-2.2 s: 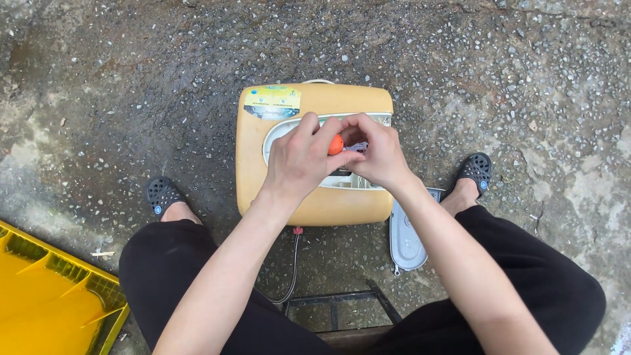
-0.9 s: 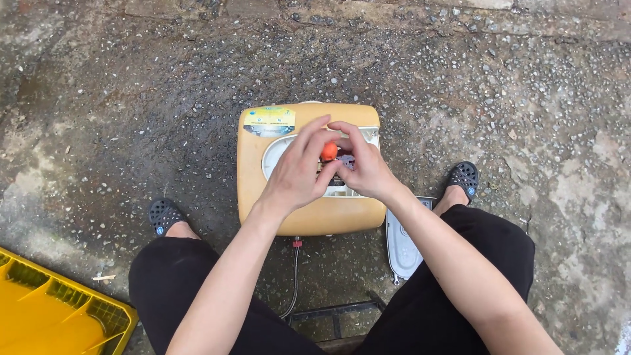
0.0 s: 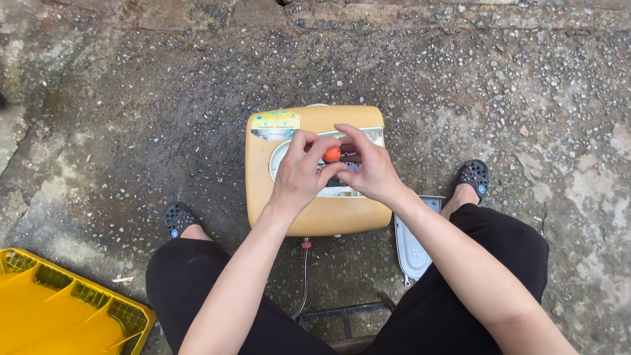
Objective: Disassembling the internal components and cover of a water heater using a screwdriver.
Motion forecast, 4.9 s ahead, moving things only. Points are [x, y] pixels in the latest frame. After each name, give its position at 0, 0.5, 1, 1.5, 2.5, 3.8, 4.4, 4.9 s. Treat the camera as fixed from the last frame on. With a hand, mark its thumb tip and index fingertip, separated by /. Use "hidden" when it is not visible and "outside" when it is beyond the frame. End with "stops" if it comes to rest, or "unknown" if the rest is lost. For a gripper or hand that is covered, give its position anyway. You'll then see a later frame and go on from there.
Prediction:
orange and blue screwdriver: [332, 155] [329, 156] [334, 144] [335, 149] [339, 155] [343, 163] [350, 168] [353, 170]
left hand: [344, 167]/[338, 145] [341, 170]/[333, 145] [344, 158]/[328, 136] [341, 163]/[337, 136] [338, 162]/[354, 153] [266, 181]/[296, 160] [342, 178]/[351, 147] [350, 166]/[359, 146]
right hand: [335, 170]/[339, 125] [335, 173]/[339, 126] [342, 165]/[342, 122] [344, 164]/[340, 126] [342, 173]/[343, 170] [349, 160]/[336, 167] [353, 158]/[351, 147] [360, 172]/[355, 127]

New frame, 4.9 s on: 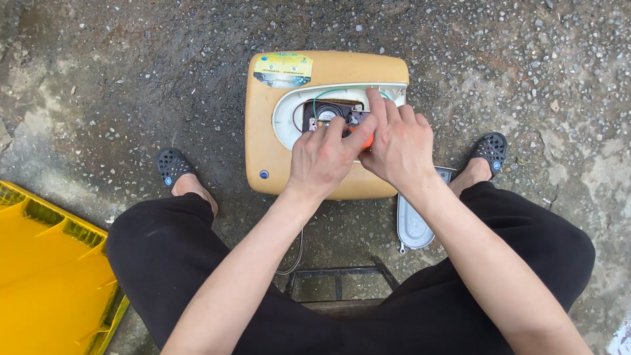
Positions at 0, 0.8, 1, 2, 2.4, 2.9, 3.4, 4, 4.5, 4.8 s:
orange and blue screwdriver: [363, 139] [339, 111] [332, 103] [260, 104] [275, 125] [215, 102] [327, 166] [309, 180] [307, 162] [276, 144]
small black bracket: hidden hidden hidden hidden [348, 179] [376, 169] [362, 170] [342, 172] [343, 154] [344, 124]
left hand: [360, 134]/[374, 111] [346, 144]/[357, 122] [332, 110]/[343, 90] [229, 92]/[225, 66] [232, 99]/[236, 72] [167, 72]/[153, 46] [347, 175]/[342, 163] [332, 173]/[336, 173] [328, 152]/[330, 148] [299, 136]/[299, 131]
right hand: [370, 142]/[371, 87] [345, 142]/[351, 135] [362, 129]/[365, 93] [382, 127]/[379, 117] [371, 192]/[357, 170] [380, 173]/[379, 165] [347, 166]/[345, 164] [350, 191]/[350, 176] [345, 169]/[349, 150] [343, 136]/[343, 112]

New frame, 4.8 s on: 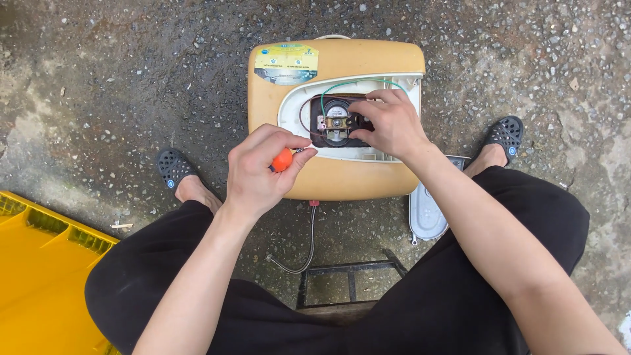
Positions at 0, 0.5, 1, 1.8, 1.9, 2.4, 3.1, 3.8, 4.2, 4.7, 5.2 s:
left hand: [308, 149]/[308, 144] [303, 151]/[300, 145] [305, 153]/[302, 147] [305, 155]/[301, 149] [304, 154]/[302, 149] [305, 159]/[303, 152] [307, 160]/[306, 155] [310, 162]/[308, 155] [308, 161]/[306, 155] [321, 157]/[317, 150] [318, 158]/[314, 151]
right hand: [352, 134]/[352, 109] [356, 129]/[359, 121] [350, 129]/[353, 117] [353, 120]/[348, 112] [353, 118]/[351, 111] [357, 125]/[355, 120] [357, 127]/[356, 123] [356, 128]/[351, 112] [356, 126]/[354, 121] [356, 125]/[345, 107] [362, 112]/[355, 104]

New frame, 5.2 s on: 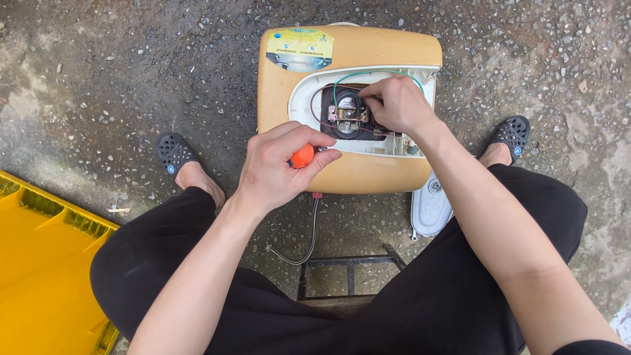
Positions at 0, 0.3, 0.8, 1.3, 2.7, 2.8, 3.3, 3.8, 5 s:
orange and blue screwdriver: [302, 156] [300, 155] [304, 157] [303, 150] [293, 73] [297, 72] [278, 112] [318, 122] [314, 114]
left hand: [335, 152]/[332, 145] [330, 155]/[326, 144] [333, 158]/[329, 147] [331, 145]/[333, 138] [306, 80]/[305, 79] [316, 80]/[310, 77] [297, 118]/[304, 110] [338, 129]/[335, 124] [338, 120]/[334, 116]
right hand: [372, 106]/[365, 97] [370, 108]/[368, 103] [368, 114]/[370, 105] [363, 109]/[367, 109] [403, 115]/[404, 105] [382, 109]/[382, 104] [343, 100]/[347, 96] [374, 108]/[372, 101] [371, 112]/[374, 108]

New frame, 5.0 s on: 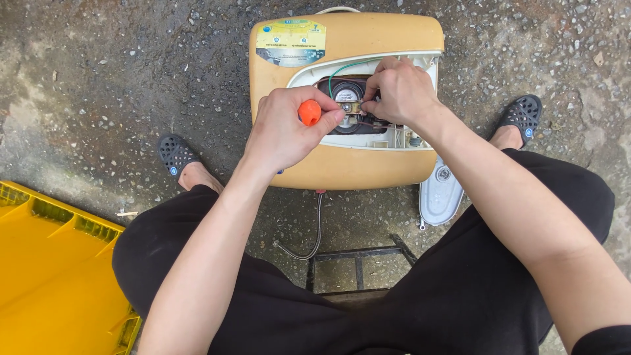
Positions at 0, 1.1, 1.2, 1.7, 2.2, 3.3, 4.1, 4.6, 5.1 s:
orange and blue screwdriver: [310, 112] [310, 114] [311, 115] [310, 116] [319, 132] [341, 130] [385, 204] [378, 197] [379, 200]
left hand: [335, 118]/[331, 114] [336, 120]/[331, 115] [336, 120]/[332, 116] [333, 124]/[333, 115] [337, 140]/[346, 126] [371, 141]/[371, 120] [406, 214]/[401, 207] [392, 202]/[386, 200] [394, 207]/[388, 203]
right hand: [372, 106]/[374, 101] [371, 113]/[371, 94] [371, 113]/[371, 96] [369, 112]/[368, 93] [365, 111]/[364, 100] [378, 128]/[376, 107] [407, 187]/[423, 182] [459, 141]/[455, 144] [454, 132]/[452, 137]

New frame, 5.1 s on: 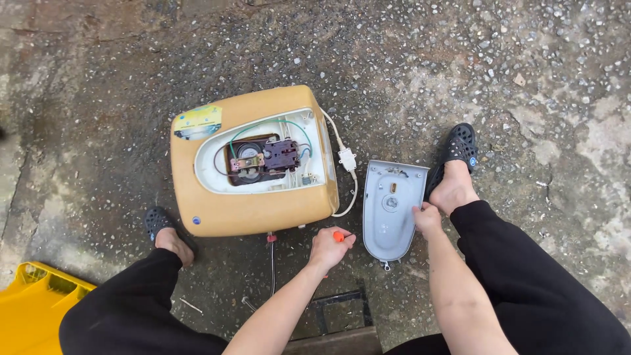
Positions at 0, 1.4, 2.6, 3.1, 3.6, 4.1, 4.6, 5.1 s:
orange and blue screwdriver: [338, 237] [211, 226] [202, 181] [202, 182] [208, 187] [207, 185] [202, 171] [206, 170]
grey plastic cover: [391, 209] [269, 252] [291, 129] [286, 127] stops
small black bracket: hidden [318, 257] [347, 182] [342, 181] stops
left hand: [352, 242]/[349, 239] [278, 211]/[279, 198] [239, 183]/[245, 179] [245, 185]/[246, 179] [244, 178]/[244, 178] [238, 178]/[244, 174] stops
right hand: [426, 165]/[431, 170] [373, 218]/[367, 211] [398, 141]/[395, 136] [393, 139]/[390, 135] stops

